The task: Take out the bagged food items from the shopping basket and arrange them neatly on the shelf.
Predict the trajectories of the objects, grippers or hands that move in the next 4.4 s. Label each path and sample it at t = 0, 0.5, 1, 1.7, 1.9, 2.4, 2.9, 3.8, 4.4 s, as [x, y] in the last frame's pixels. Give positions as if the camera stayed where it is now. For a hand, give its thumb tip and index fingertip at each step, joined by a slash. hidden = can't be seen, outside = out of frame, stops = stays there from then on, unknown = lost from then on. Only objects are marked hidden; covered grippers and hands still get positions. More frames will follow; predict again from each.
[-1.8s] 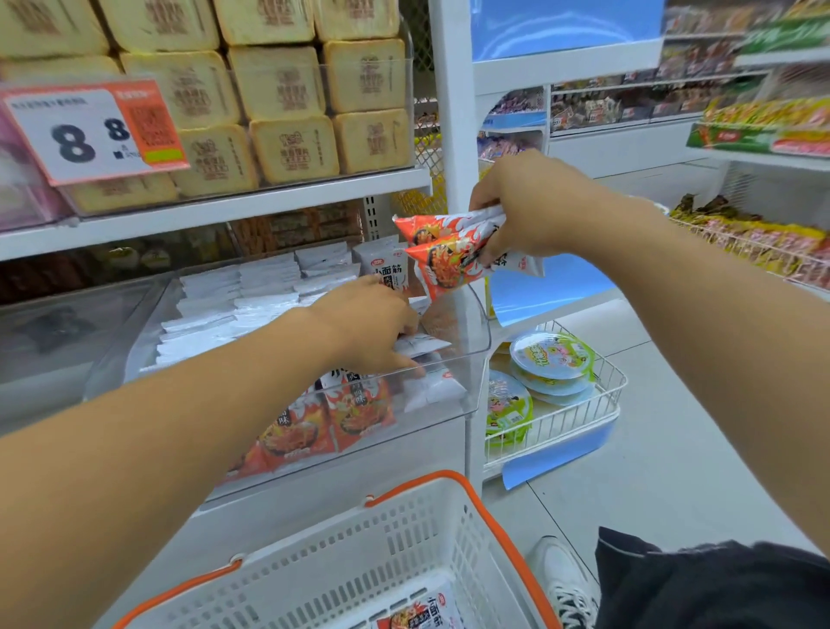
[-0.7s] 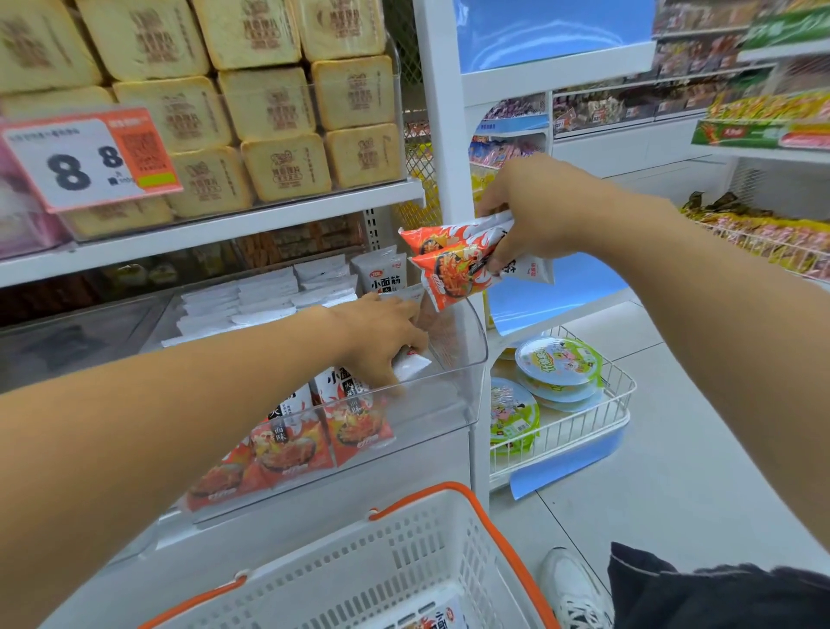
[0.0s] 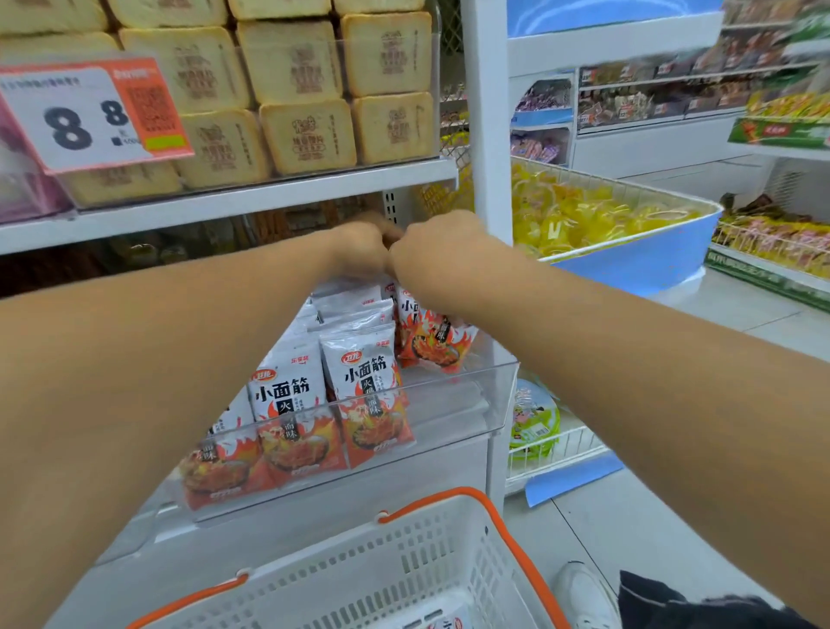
bunch of white and orange snack bags: [434, 327] [431, 342] [431, 334] [429, 339] [433, 338] [438, 335] [437, 335] [435, 341] [446, 355]
small stack of white snack bags: [417, 293] [405, 261] [407, 261] [404, 263] [404, 266] [408, 267] [408, 266] [406, 269] [420, 269]
left hand: [404, 276]/[394, 267] [401, 263]/[394, 269] [402, 280]/[397, 280] [407, 277]/[399, 278] [397, 277]/[389, 281] [402, 273]/[399, 270] [396, 270]/[392, 273] [401, 271]/[395, 272] [422, 302]/[404, 288]
right hand: [422, 265]/[405, 247] [426, 343]/[425, 289] [448, 310]/[412, 277] [430, 355]/[423, 289] [443, 345]/[440, 301] [434, 341]/[441, 300] [427, 344]/[444, 293] [420, 343]/[426, 285] [429, 312]/[444, 278]

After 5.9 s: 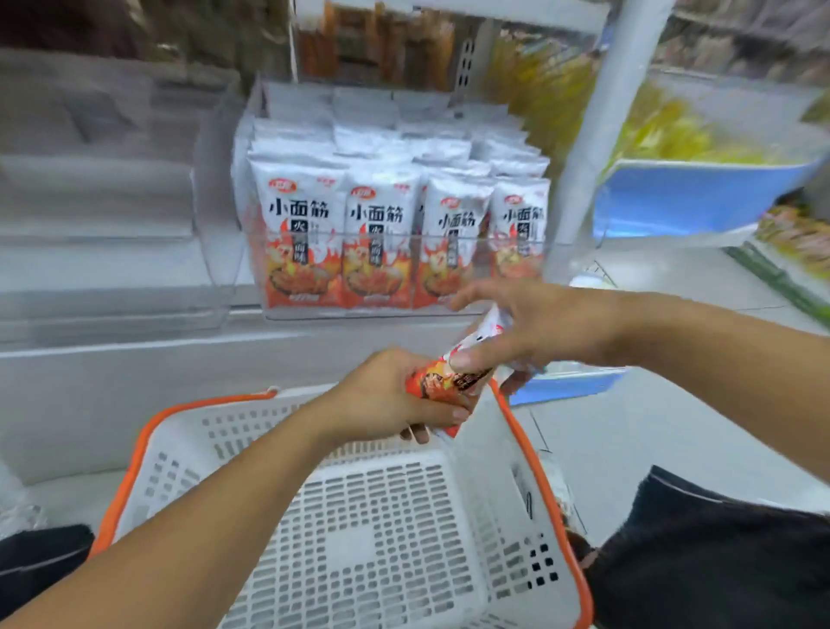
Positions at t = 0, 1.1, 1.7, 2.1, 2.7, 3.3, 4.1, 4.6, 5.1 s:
white and orange snack bag: [460, 367] [611, 139] [525, 226] [518, 225] [521, 226] [514, 225] [490, 205] stops
clear bin of snack bags: [396, 214] [396, 214] [396, 214] [396, 214] [396, 214] [396, 214] [406, 217] [386, 189] [389, 195]
left hand: [461, 417]/[459, 404] [523, 211]/[500, 177] [510, 180]/[512, 146] [499, 174]/[504, 151] [513, 167]/[512, 143] [529, 153]/[513, 144] [380, 250]/[360, 232] [359, 203]/[342, 190] [358, 216]/[343, 202]
right hand: [466, 387]/[445, 324] [613, 145]/[632, 121] [530, 223]/[537, 165] [521, 230]/[542, 173] [528, 220]/[539, 162] [525, 207]/[532, 162] [511, 255]/[515, 248] [475, 212]/[484, 209] [462, 227]/[469, 177]

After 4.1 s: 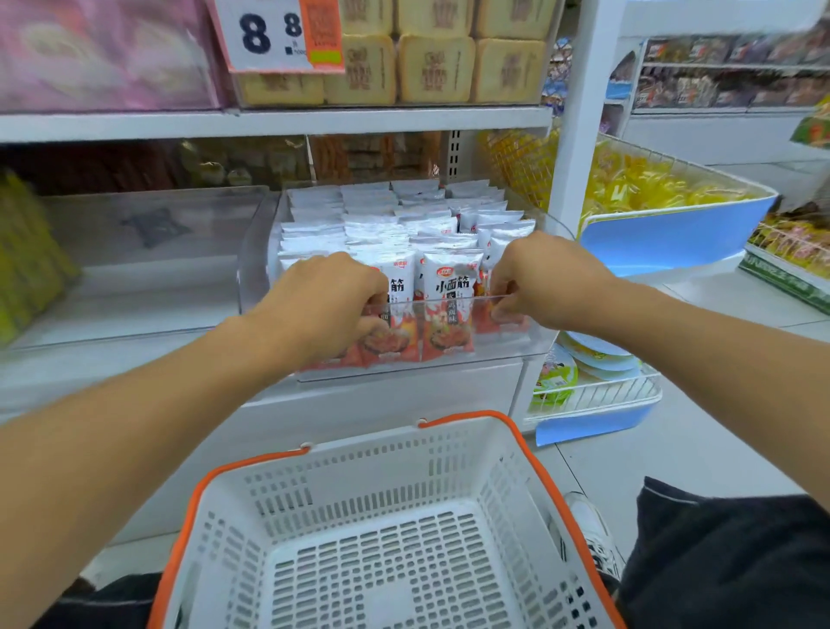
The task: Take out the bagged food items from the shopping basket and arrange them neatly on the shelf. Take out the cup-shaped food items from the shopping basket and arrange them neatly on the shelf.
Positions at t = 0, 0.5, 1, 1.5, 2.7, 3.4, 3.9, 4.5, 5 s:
clear bin of snack bags: [409, 285] [391, 262] [394, 265] [392, 260] [404, 260] stops
white basket with orange handles: [379, 558] [379, 558] [379, 558] [379, 558] [388, 594] [534, 558] [455, 553] stops
clear plastic display bin: [136, 292] [136, 292] [136, 292] [136, 292] [136, 292] [136, 292] [136, 292] [136, 292] [148, 309]
left hand: [386, 317]/[368, 305] [367, 280]/[353, 271] [368, 289]/[355, 280] [375, 286]/[361, 267] [183, 586]/[203, 604] [400, 531]/[406, 527] outside outside [40, 368]/[27, 333]
right hand: [500, 310]/[503, 303] [466, 275]/[474, 272] [455, 290]/[459, 245] [467, 289]/[479, 265] [210, 553]/[228, 538] [402, 478]/[407, 486] [33, 622]/outside [309, 577]/[308, 556] [165, 349]/[184, 317]

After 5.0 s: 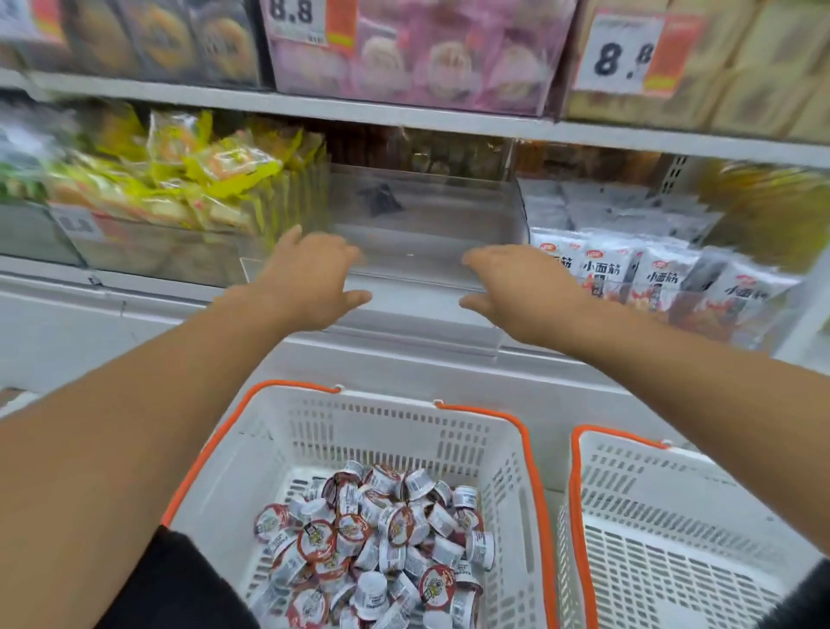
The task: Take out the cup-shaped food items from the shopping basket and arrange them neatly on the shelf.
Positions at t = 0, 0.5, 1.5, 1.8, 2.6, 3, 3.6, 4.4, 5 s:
clear plastic display bin: [402, 266] [397, 272] [406, 290] stops
small white cup with red lid: hidden hidden hidden [423, 528] [427, 415] [416, 217] [333, 259] [332, 248] [332, 248]
small white cup with red lid: hidden hidden hidden hidden [407, 438] [429, 207] [358, 273] [378, 262] [362, 253]
small white cup with red lid: hidden hidden hidden [339, 536] [360, 396] [309, 218] [304, 253] [309, 247] [311, 249]
left hand: [368, 291]/[358, 264] [348, 315]/[345, 288] [360, 587]/[329, 512] [351, 570]/[332, 521] [377, 436]/[378, 398] [340, 235]/[308, 192] [328, 258]/[307, 237] [334, 254]/[298, 222] [334, 254]/[306, 215]
right hand: [462, 299]/[473, 278] [454, 313]/[458, 287] [405, 602]/[423, 503] [394, 562]/[415, 509] [417, 402]/[387, 407] [396, 190]/[391, 194] [326, 268]/[316, 252] [356, 249]/[382, 253] [350, 241]/[377, 239]

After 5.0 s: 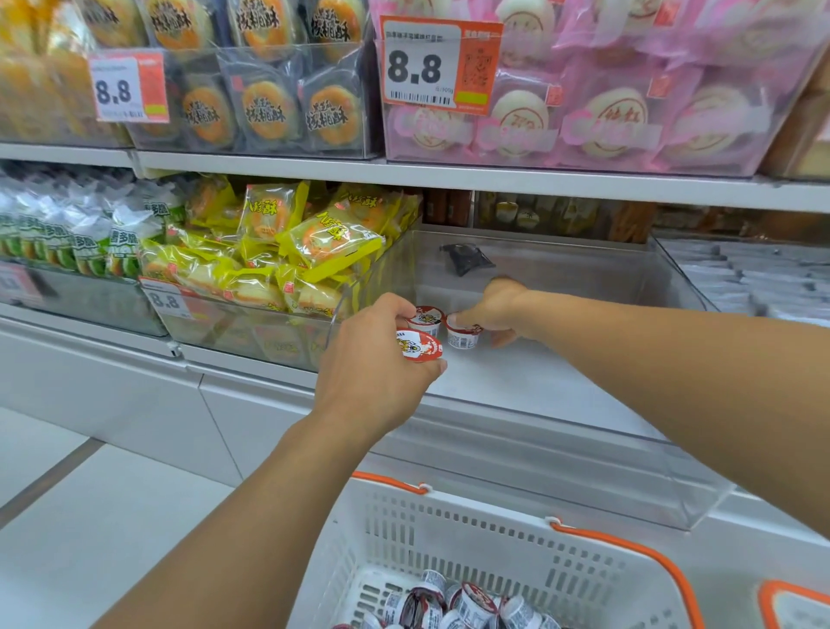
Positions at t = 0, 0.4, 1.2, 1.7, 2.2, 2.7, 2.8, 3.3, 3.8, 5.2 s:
small white cup with red lid: [418, 345] [443, 334] [496, 334] [504, 336] [549, 349] stops
left hand: [449, 356]/[414, 304] [466, 354]/[416, 291] [439, 345]/[430, 340] [441, 344]/[432, 339] [482, 587]/[491, 525] outside outside outside outside outside
right hand: [450, 319]/[480, 314] [458, 333]/[446, 334] [470, 333]/[477, 333] [485, 320]/[488, 320] outside outside outside outside outside outside

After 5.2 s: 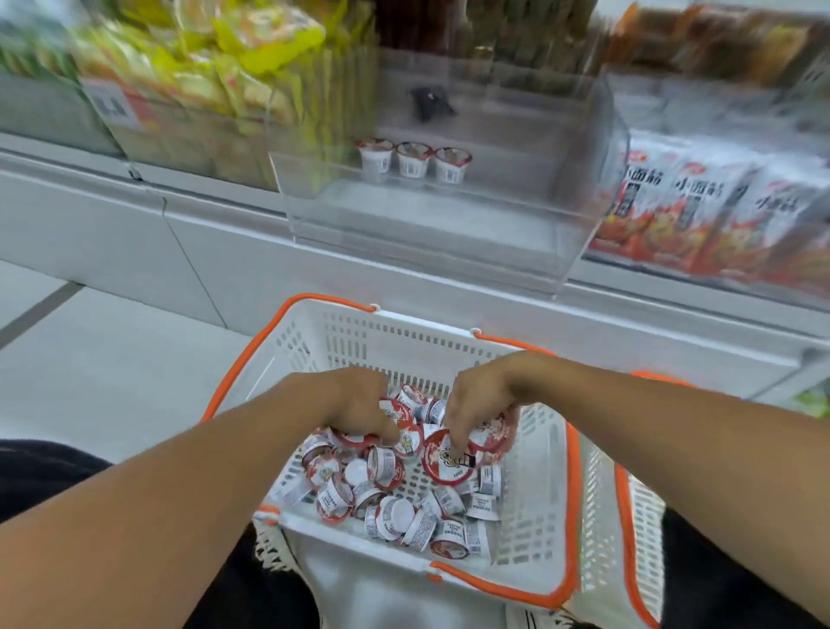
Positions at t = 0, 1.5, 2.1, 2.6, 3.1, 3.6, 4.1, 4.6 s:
small white cup with red lid: [449, 458] [516, 176] [529, 174] [528, 165] [528, 165] hidden hidden hidden
small white cup with red lid: [490, 434] [531, 169] [546, 162] [558, 156] [547, 148] [535, 139] [522, 129] hidden
small white cup with red lid: [393, 415] [402, 110] [398, 111] [395, 109] [378, 77] [395, 149] [360, 144] [360, 144]
small white cup with red lid: [353, 436] [386, 185] [383, 183] [381, 181] [361, 139] [337, 89] [332, 104] [341, 126]
left hand: [402, 440]/[387, 405] [420, 158]/[387, 136] [417, 155]/[384, 131] [417, 151]/[382, 127] [404, 116]/[368, 86] [367, 113]/[333, 48] [351, 129]/[328, 57] [352, 154]/[321, 95]
right hand: [449, 460]/[456, 447] [499, 174]/[510, 175] [533, 147]/[535, 142] [547, 147]/[552, 157] [490, 139]/[500, 144] [406, 160]/[408, 162] [384, 169]/[381, 168] [367, 162]/[363, 168]

